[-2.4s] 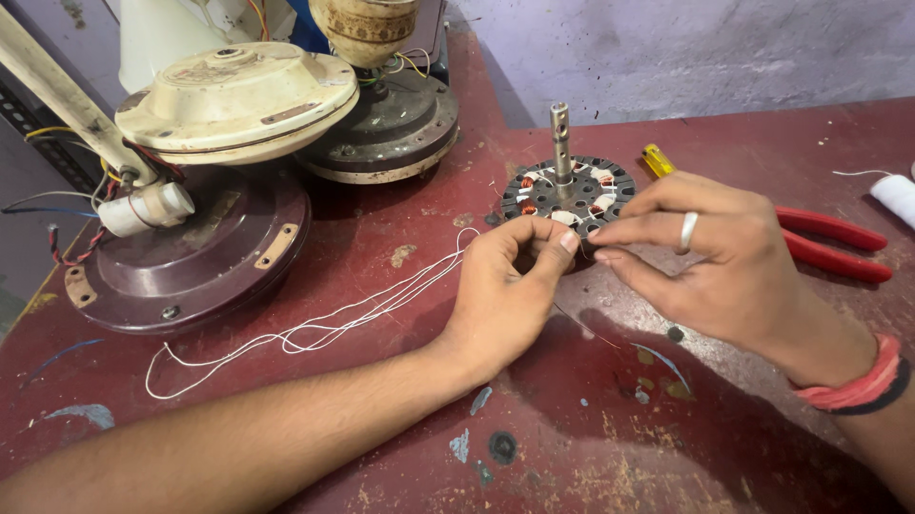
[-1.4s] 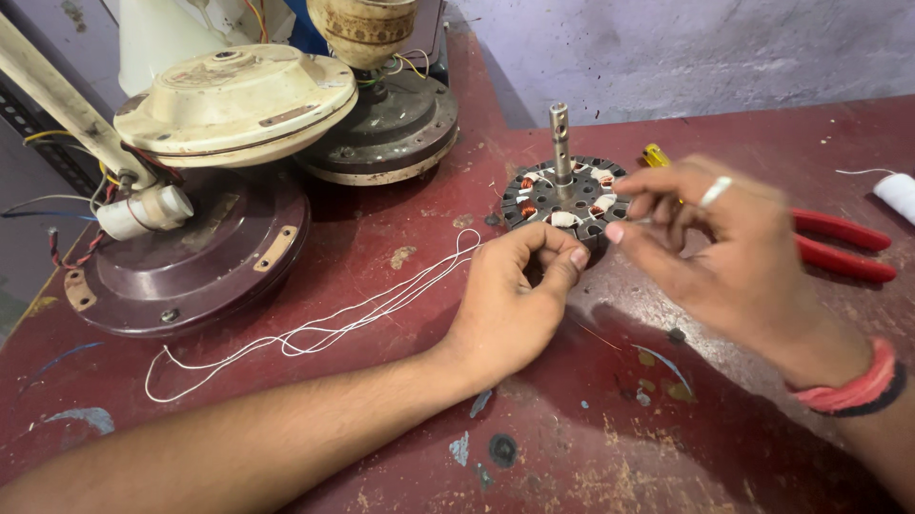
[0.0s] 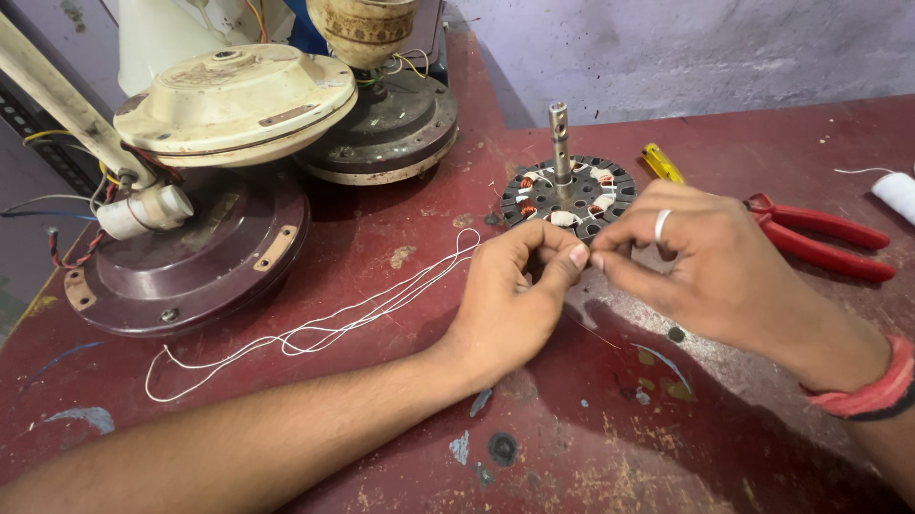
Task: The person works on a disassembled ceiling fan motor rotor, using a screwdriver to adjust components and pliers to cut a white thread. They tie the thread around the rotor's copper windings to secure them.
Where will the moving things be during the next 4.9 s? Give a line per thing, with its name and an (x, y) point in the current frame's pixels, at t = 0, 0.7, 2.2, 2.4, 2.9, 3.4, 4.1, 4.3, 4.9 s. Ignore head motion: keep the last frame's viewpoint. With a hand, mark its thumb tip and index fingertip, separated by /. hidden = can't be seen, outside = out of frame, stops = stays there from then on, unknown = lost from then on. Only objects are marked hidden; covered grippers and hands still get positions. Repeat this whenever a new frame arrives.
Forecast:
left hand: (583, 253)/(579, 264) (573, 240)/(578, 251) (575, 242)/(577, 264) (572, 243)/(576, 261) (565, 235)/(573, 255) (571, 238)/(586, 262) (572, 248)/(582, 273) (568, 244)/(577, 270) (574, 247)/(581, 275)
right hand: (603, 266)/(603, 247) (631, 215)/(620, 207) (594, 236)/(585, 233) (595, 234)/(593, 227) (661, 179)/(649, 173) (598, 236)/(587, 233) (647, 188)/(648, 186) (706, 151)/(704, 148) (628, 208)/(625, 204)

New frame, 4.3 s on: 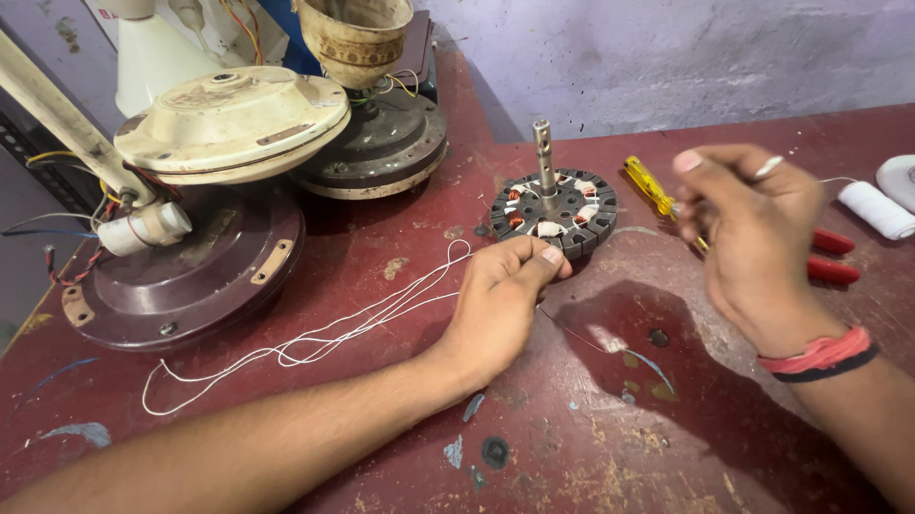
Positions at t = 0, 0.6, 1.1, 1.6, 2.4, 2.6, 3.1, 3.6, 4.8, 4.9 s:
long white thread: (376, 314) (375, 313) (375, 313) (376, 313) (419, 297) (423, 307) (424, 317) (420, 321) stops
left hand: (554, 254)/(564, 279) (560, 257)/(567, 284) (525, 239)/(535, 263) (559, 259)/(555, 285) (516, 260)/(501, 221) (517, 264)/(504, 232) (540, 286)/(537, 241) (518, 255)/(521, 248) (541, 251)/(542, 260) (541, 253)/(542, 260)
right hand: (681, 165)/(679, 162) (610, 219)/(607, 215) (598, 229)/(601, 213) (583, 275)/(574, 256) (751, 155)/(753, 142) (709, 166)/(710, 164) (630, 233)/(620, 221) (599, 277)/(588, 257) (575, 312)/(570, 295) (575, 311)/(570, 294)

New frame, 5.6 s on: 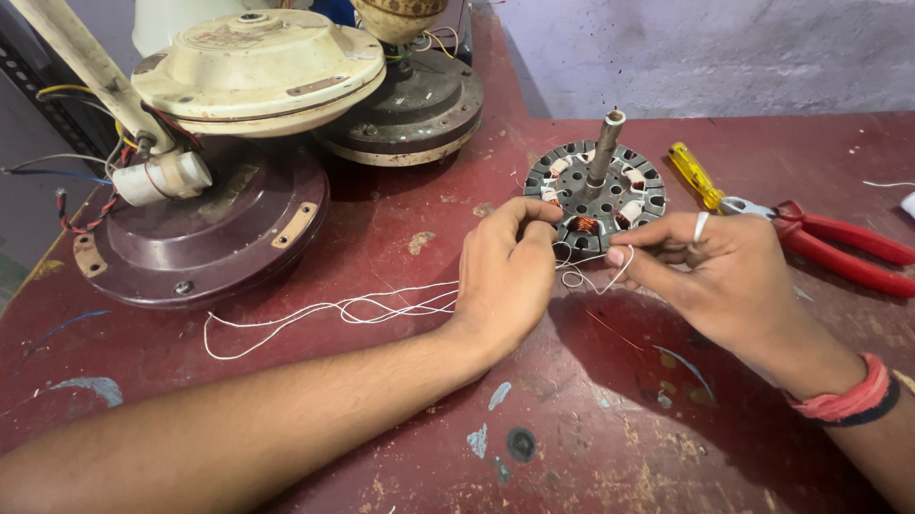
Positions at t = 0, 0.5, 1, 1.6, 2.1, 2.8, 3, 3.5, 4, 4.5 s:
left hand: (536, 227)/(553, 215) (541, 227)/(557, 222) (553, 233)/(560, 230) (557, 238)/(563, 235) (555, 237)/(563, 236) (591, 267)/(578, 242) (591, 270)/(576, 249) (573, 262)/(575, 246) (567, 257)/(564, 248) (555, 244)/(552, 238)
right hand: (620, 258)/(614, 243) (618, 257)/(611, 248) (609, 271)/(606, 252) (595, 284)/(602, 269) (596, 276)/(602, 257) (605, 270)/(597, 247) (601, 267)/(596, 249) (589, 263)/(595, 246) (605, 257)/(601, 239) (621, 241)/(622, 215)

